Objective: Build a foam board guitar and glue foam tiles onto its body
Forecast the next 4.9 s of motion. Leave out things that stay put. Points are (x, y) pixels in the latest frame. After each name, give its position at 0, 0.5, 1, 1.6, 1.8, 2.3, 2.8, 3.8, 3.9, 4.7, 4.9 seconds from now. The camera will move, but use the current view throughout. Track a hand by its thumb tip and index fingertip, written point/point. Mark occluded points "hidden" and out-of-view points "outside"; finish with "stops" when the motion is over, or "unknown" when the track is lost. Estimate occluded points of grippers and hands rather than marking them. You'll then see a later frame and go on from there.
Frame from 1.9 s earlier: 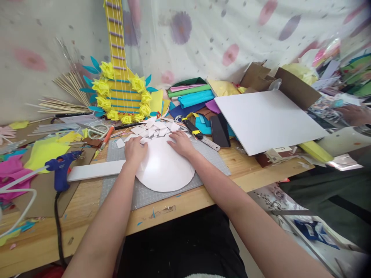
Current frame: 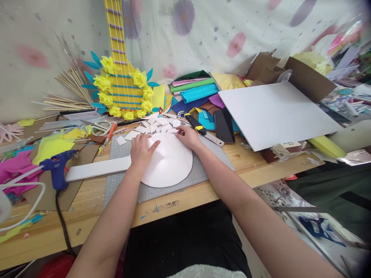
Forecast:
white foam board guitar cutout: (159, 161) (155, 158) (163, 169) (164, 173) (164, 173) (164, 173) (164, 173) (164, 173) (164, 173) (165, 171) (162, 167)
small white foam tile: hidden hidden (145, 143) (147, 142) (156, 136) (152, 132) (151, 137) (150, 139) (149, 139) (136, 134) (139, 136)
left hand: (156, 139)/(152, 138) (136, 132)/(145, 137) (135, 132)/(145, 140) (139, 128)/(155, 138) (150, 122)/(162, 135) (141, 118)/(156, 130) (143, 125)/(155, 135) (141, 127)/(155, 136) (141, 127)/(154, 136) (127, 127)/(143, 128) unknown
right hand: (177, 135)/(175, 130) (167, 130)/(163, 127) (166, 129)/(160, 123) (165, 127)/(163, 126) (171, 131)/(168, 132) (172, 141)/(167, 136) (170, 128)/(169, 124) (172, 133)/(171, 134) (172, 131)/(172, 131) (159, 147)/(158, 135) (158, 153)/(156, 135)

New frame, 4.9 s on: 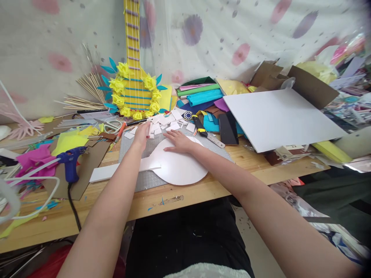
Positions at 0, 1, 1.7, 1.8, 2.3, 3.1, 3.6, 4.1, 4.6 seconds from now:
white foam board guitar cutout: (169, 161) (170, 158) (170, 153) stops
small white foam tile: (147, 134) (157, 145) (156, 141) (156, 142) (155, 143) (161, 146) stops
right hand: (164, 151)/(163, 134) (176, 131)/(174, 129) (178, 122)/(178, 128) (180, 123)/(181, 130) (181, 127)/(184, 137) (178, 132)/(180, 137) (169, 147)/(159, 140) (170, 144)/(157, 137) (168, 144)/(161, 141)

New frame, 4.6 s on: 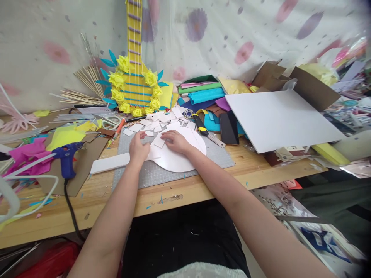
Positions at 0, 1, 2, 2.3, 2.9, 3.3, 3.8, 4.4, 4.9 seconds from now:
black and yellow utility knife: (200, 125) (200, 125) (200, 125) (201, 123) (203, 120) (174, 128) (166, 133) (172, 136) (195, 120)
small white foam tile: (159, 141) (158, 141) (161, 138) (160, 137) (158, 136) (155, 135) (152, 137) (152, 134) (155, 133)
left hand: (146, 143)/(146, 132) (148, 143)/(151, 138) (162, 143)/(159, 134) (159, 144)/(158, 133) (161, 143)/(155, 132) (157, 139)/(155, 135) (154, 138)/(152, 139) (151, 135)/(148, 135) (155, 136)/(153, 135)
right hand: (167, 142)/(160, 138) (166, 141)/(160, 138) (167, 137)/(163, 135) (191, 121)/(192, 117) (202, 118)/(201, 120) (174, 132)/(174, 128) (166, 137)/(166, 134) (175, 139)/(176, 136) (194, 125)/(196, 119)

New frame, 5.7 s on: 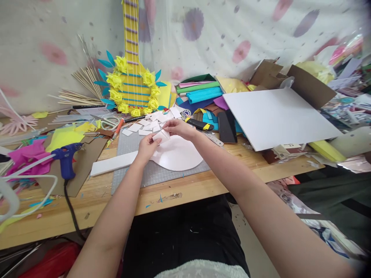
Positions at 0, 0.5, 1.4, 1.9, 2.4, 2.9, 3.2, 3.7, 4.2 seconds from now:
small white foam tile: (161, 135) (151, 136) (156, 140) (157, 140) (157, 140) (158, 141) (158, 141) (157, 138) (133, 146)
small white foam tile: (166, 130) (176, 128) hidden hidden hidden hidden hidden hidden (181, 140)
left hand: (162, 139)/(160, 136) (151, 134)/(147, 134) (150, 144)/(153, 136) (151, 146)/(155, 137) (152, 145)/(156, 139) (132, 121)/(130, 123) (105, 123)/(97, 115) (96, 138)/(79, 134) unknown
right hand: (163, 130)/(164, 128) (171, 133)/(171, 127) (165, 141)/(159, 141) (163, 143)/(159, 142) (163, 143)/(159, 141) (169, 124)/(172, 134) (163, 130)/(166, 133) (152, 138)/(153, 134) (129, 149)/(130, 148)

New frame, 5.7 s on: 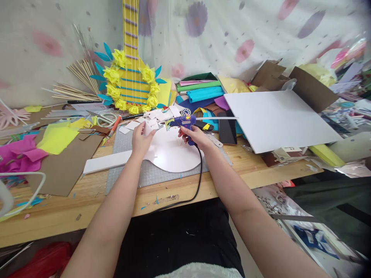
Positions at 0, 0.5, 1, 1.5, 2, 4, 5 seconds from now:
blue hot glue gun: (184, 124) (177, 131) (177, 131) (180, 128) (179, 130) (193, 121) (193, 122)
small white foam tile: (151, 127) (151, 132) (151, 132) (153, 134) (149, 130) (160, 141) (161, 140)
left hand: (155, 131)/(149, 123) (144, 128)/(150, 127) (145, 128)/(151, 126) (148, 130)/(152, 128) (143, 129)/(148, 126) (164, 140)/(154, 132) (162, 138)/(155, 133)
right hand: (180, 127)/(181, 132) (172, 133)/(176, 141) (172, 135)/(177, 141) (174, 130)/(178, 137) (173, 133)/(177, 140) (189, 120)/(187, 127) (187, 121)/(186, 128)

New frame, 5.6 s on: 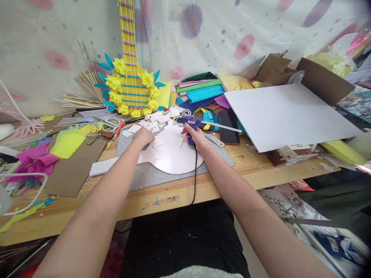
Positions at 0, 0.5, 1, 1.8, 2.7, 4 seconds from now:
white foam board guitar cutout: (167, 154) (167, 154) (168, 157) (170, 162) (179, 163) (160, 154)
blue hot glue gun: (190, 123) (190, 122) (193, 121) (198, 118) (203, 118) (218, 116)
right hand: (184, 122)/(185, 129) (184, 122)/(185, 129) (187, 119)/(188, 127) (191, 119)/(192, 124) (198, 121)/(202, 124) (211, 112)/(211, 119)

